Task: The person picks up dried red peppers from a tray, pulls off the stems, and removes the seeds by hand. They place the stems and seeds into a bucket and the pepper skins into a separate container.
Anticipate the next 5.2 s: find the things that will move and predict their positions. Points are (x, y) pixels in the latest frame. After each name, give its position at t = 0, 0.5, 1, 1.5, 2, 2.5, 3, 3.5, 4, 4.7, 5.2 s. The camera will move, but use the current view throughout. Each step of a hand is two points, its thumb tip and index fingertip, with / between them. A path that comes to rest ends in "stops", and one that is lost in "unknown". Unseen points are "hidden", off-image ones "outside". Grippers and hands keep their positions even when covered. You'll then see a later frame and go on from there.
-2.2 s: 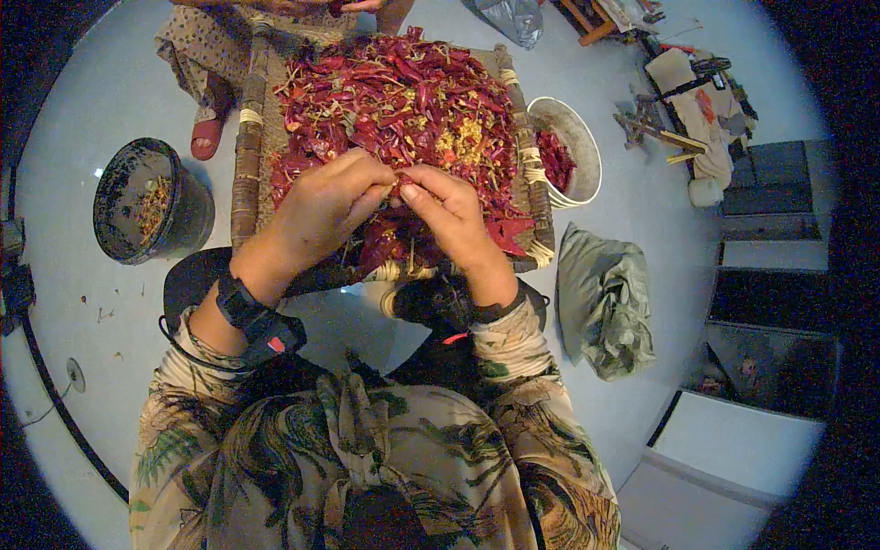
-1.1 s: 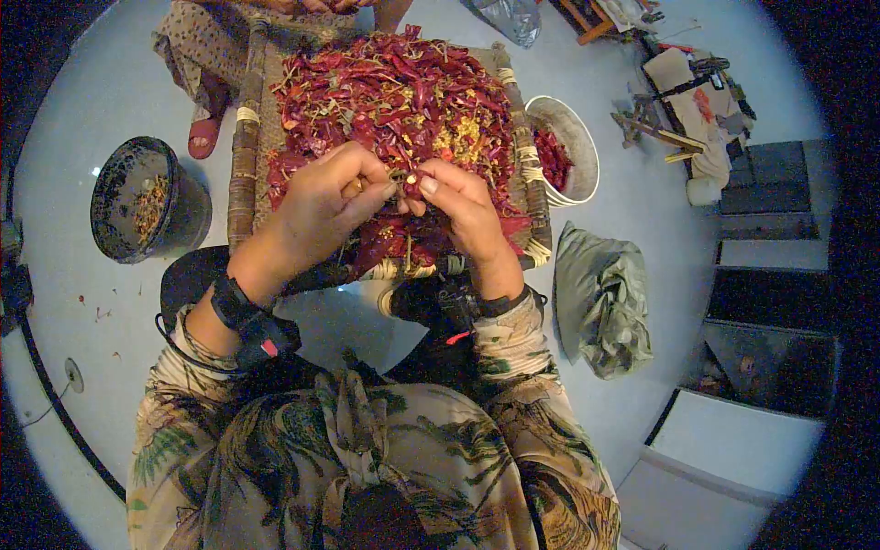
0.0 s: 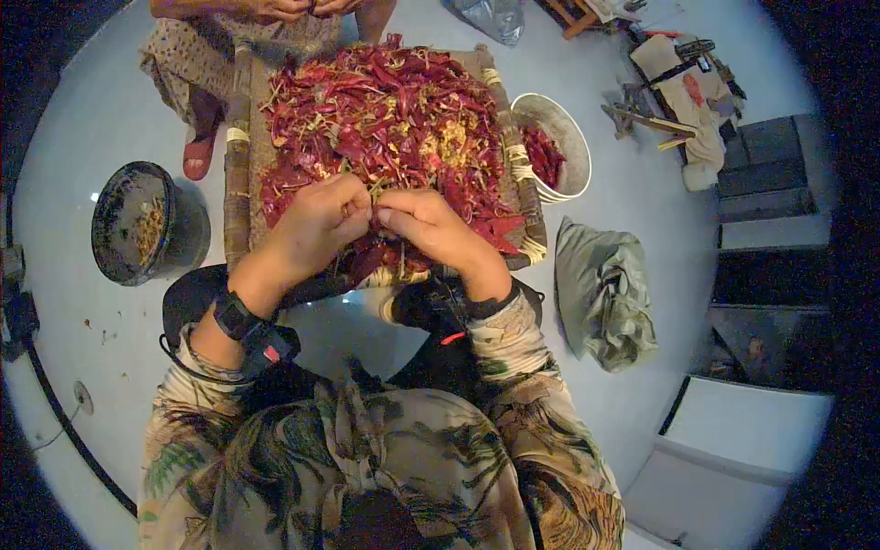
stubby dried red pepper: (377, 214) (428, 148) (405, 154) (392, 177) (392, 174) (420, 165) (417, 160) (462, 143) (420, 149) (411, 158) (378, 175)
dark dried red pepper: hidden hidden hidden hidden hidden hidden hidden hidden hidden (372, 161) (351, 172)
bunch of pepper stems: hidden hidden hidden hidden (347, 167) (314, 143) hidden hidden hidden hidden hidden
left hand: (364, 209)/(359, 204) (337, 170)/(339, 164) (343, 172)/(342, 169) (356, 167)/(351, 170) (348, 166)/(347, 170) (302, 135)/(302, 139) (344, 158)/(351, 155) (305, 138)/(307, 149) (332, 159)/(331, 164) (359, 153)/(358, 150) (339, 164)/(335, 165)
right hand: (382, 219)/(384, 225) (412, 150)/(428, 135) (402, 160)/(409, 142) (392, 182)/(387, 161) (368, 183)/(369, 176) (390, 169)/(389, 156) (386, 168)/(387, 155) (436, 139)/(446, 139) (410, 153)/(428, 147) (379, 169)/(382, 161) (350, 182)/(359, 169)

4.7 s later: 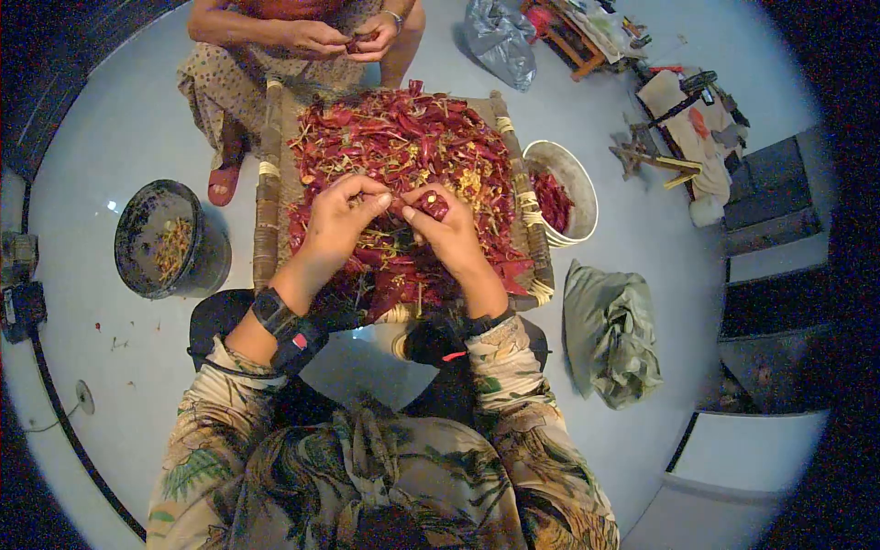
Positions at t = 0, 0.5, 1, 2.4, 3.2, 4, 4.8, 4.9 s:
stubby dried red pepper: (433, 205) (403, 219) (403, 231) (395, 246) (409, 255) (435, 215) (536, 189) (550, 193)
dark dried red pepper: (399, 206) (380, 215) (379, 219) (374, 231) (381, 238) (414, 199) (525, 170) (540, 174)
bunch of pepper stems: hidden hidden hidden hidden (369, 229) (293, 171) (324, 196) (323, 198)
left hand: (388, 199)/(386, 196) (371, 208)/(367, 208) (365, 203)/(364, 214) (368, 210)/(366, 225) (361, 210)/(365, 227) (283, 158)/(293, 168) (320, 173)/(328, 175) (321, 175)/(330, 176)
right hand: (404, 214)/(407, 206) (379, 224)/(386, 212) (380, 228)/(390, 220) (378, 247)/(379, 232) (390, 257)/(381, 235) (403, 221)/(405, 201) (515, 179)/(520, 166) (531, 184)/(537, 173)

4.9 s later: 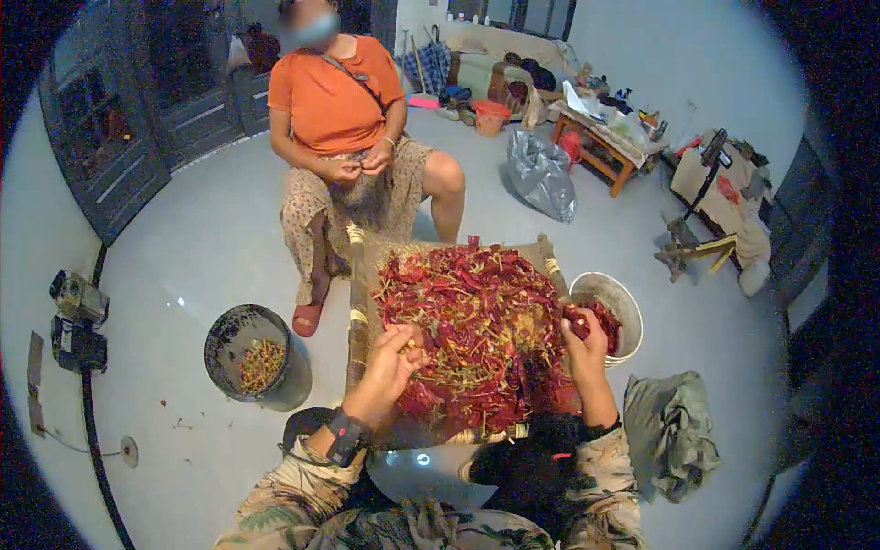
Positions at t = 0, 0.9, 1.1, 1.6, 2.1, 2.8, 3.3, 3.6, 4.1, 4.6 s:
dried orange-red pepper: hidden hidden hidden hidden (471, 341) (467, 350) (462, 351) (458, 355) (459, 355) (465, 359)
bunch of pepper stems: (410, 345) (417, 348) (414, 349) hidden hidden hidden hidden (433, 351) stops
left hand: (408, 328)/(414, 329) (415, 333)/(417, 335) (412, 332)/(417, 334) (418, 335)/(422, 335) (425, 337)/(427, 339) (457, 350)/(455, 349) (455, 351)/(451, 348) (451, 349)/(448, 351) (440, 346)/(440, 351) (449, 348)/(448, 352)
right hand: (563, 323)/(568, 313) (608, 314)/(613, 309) (549, 318)/(552, 309) (470, 337)/(488, 327) (469, 353)/(477, 341) (465, 360)/(469, 337) (465, 358)/(467, 352) (463, 358)/(460, 359) (460, 358)/(455, 358) (454, 360)/(448, 351)

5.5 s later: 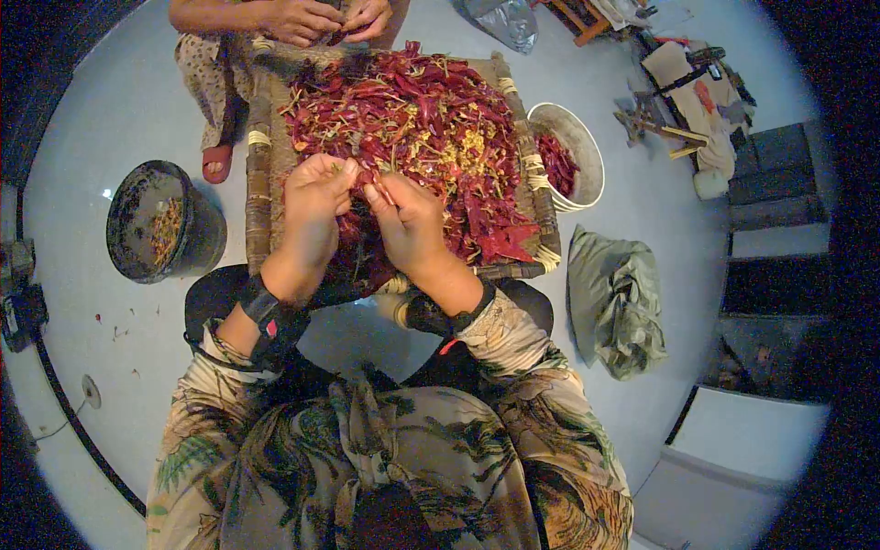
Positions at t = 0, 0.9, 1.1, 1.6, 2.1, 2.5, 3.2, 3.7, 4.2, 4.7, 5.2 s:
dried orange-red pepper: (381, 191) (409, 170) (417, 157) (440, 148) (424, 155) (444, 152) (449, 144) (425, 160) (424, 165) (413, 173) (426, 193)
dried red pepper: hidden hidden hidden hidden hidden (371, 154) (379, 148) (394, 166) (395, 173) (395, 169) (400, 187)
bunch of pepper stems: hidden (324, 146) (302, 149) hidden hidden hidden hidden hidden hidden hidden hidden
left hand: (353, 163)/(347, 171) (313, 137)/(321, 139) (276, 143)/(284, 144) (137, 202)/(134, 198) (348, 170)/(359, 149) (364, 155)/(365, 151) (369, 157)/(366, 148) (384, 164)/(384, 162) (387, 167)/(394, 147) (387, 166)/(380, 160) (346, 137)/(351, 144)
right hand: (372, 189)/(383, 196) (400, 168)/(394, 179) (419, 157)/(412, 163) (437, 151)/(434, 147) (436, 141)/(426, 147) (454, 140)/(445, 146) (445, 150)/(446, 151) (406, 165)/(403, 150) (399, 169)/(401, 163) (389, 182)/(389, 166) (397, 194)/(394, 182)

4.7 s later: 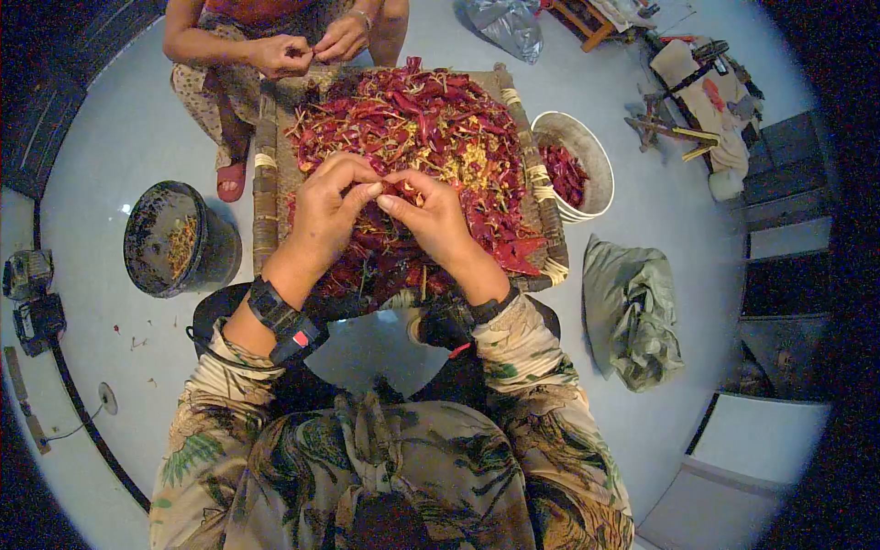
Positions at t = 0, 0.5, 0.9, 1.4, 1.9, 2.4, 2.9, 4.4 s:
dried orange-red pepper: (404, 191) (416, 211) (417, 203) (418, 195) (420, 187) (417, 194) (423, 196) (429, 217)
dried red pepper: (386, 188) (390, 206) (421, 179) (416, 180) (409, 181) (406, 188) (412, 191) (422, 206)
dried red pepper: hidden hidden hidden (356, 159) (382, 173) (388, 185) (395, 194) (404, 190)
left hand: (377, 186)/(370, 180) (338, 159)/(343, 166) (328, 148)/(328, 143) (351, 161)/(347, 160) (370, 173)/(364, 170) (378, 179)/(374, 175) (387, 187)/(380, 181) (386, 194)/(381, 187)
right hand: (381, 201)/(382, 185) (387, 213)/(385, 201) (425, 167)/(415, 173) (418, 171)/(410, 170) (394, 193)/(404, 177) (391, 198)/(400, 181) (392, 197)/(389, 191) (423, 203)/(409, 178)

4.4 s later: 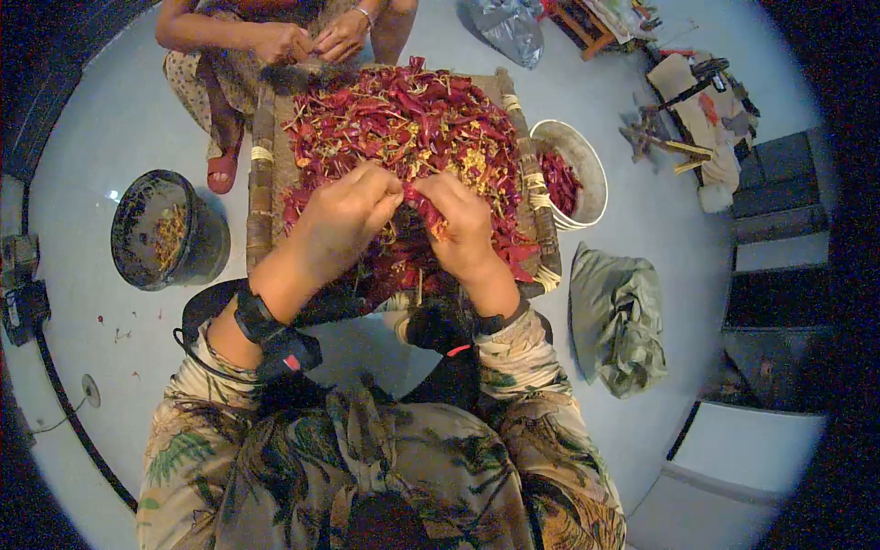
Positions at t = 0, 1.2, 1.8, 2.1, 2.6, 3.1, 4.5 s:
dried orange-red pepper: (435, 223) (439, 217) (455, 209) (431, 223) (546, 169) hidden hidden
dried red pepper: (428, 212) (432, 206) (444, 199) (424, 212) (545, 162) hidden hidden
dried red pepper: (411, 195) (409, 192) (421, 183) (409, 196) (542, 153) hidden hidden
left hand: (394, 198)/(389, 191) (378, 183)/(373, 177) (395, 183)/(387, 185) (398, 193)/(388, 198) (357, 159)/(358, 159) (348, 146)/(353, 144) (399, 185)/(397, 193)
right hand: (428, 209)/(416, 183) (420, 207)/(421, 187) (432, 200)/(434, 177) (427, 216)/(418, 186) (545, 169)/(545, 146) (535, 179)/(542, 178) (454, 177)/(442, 172)

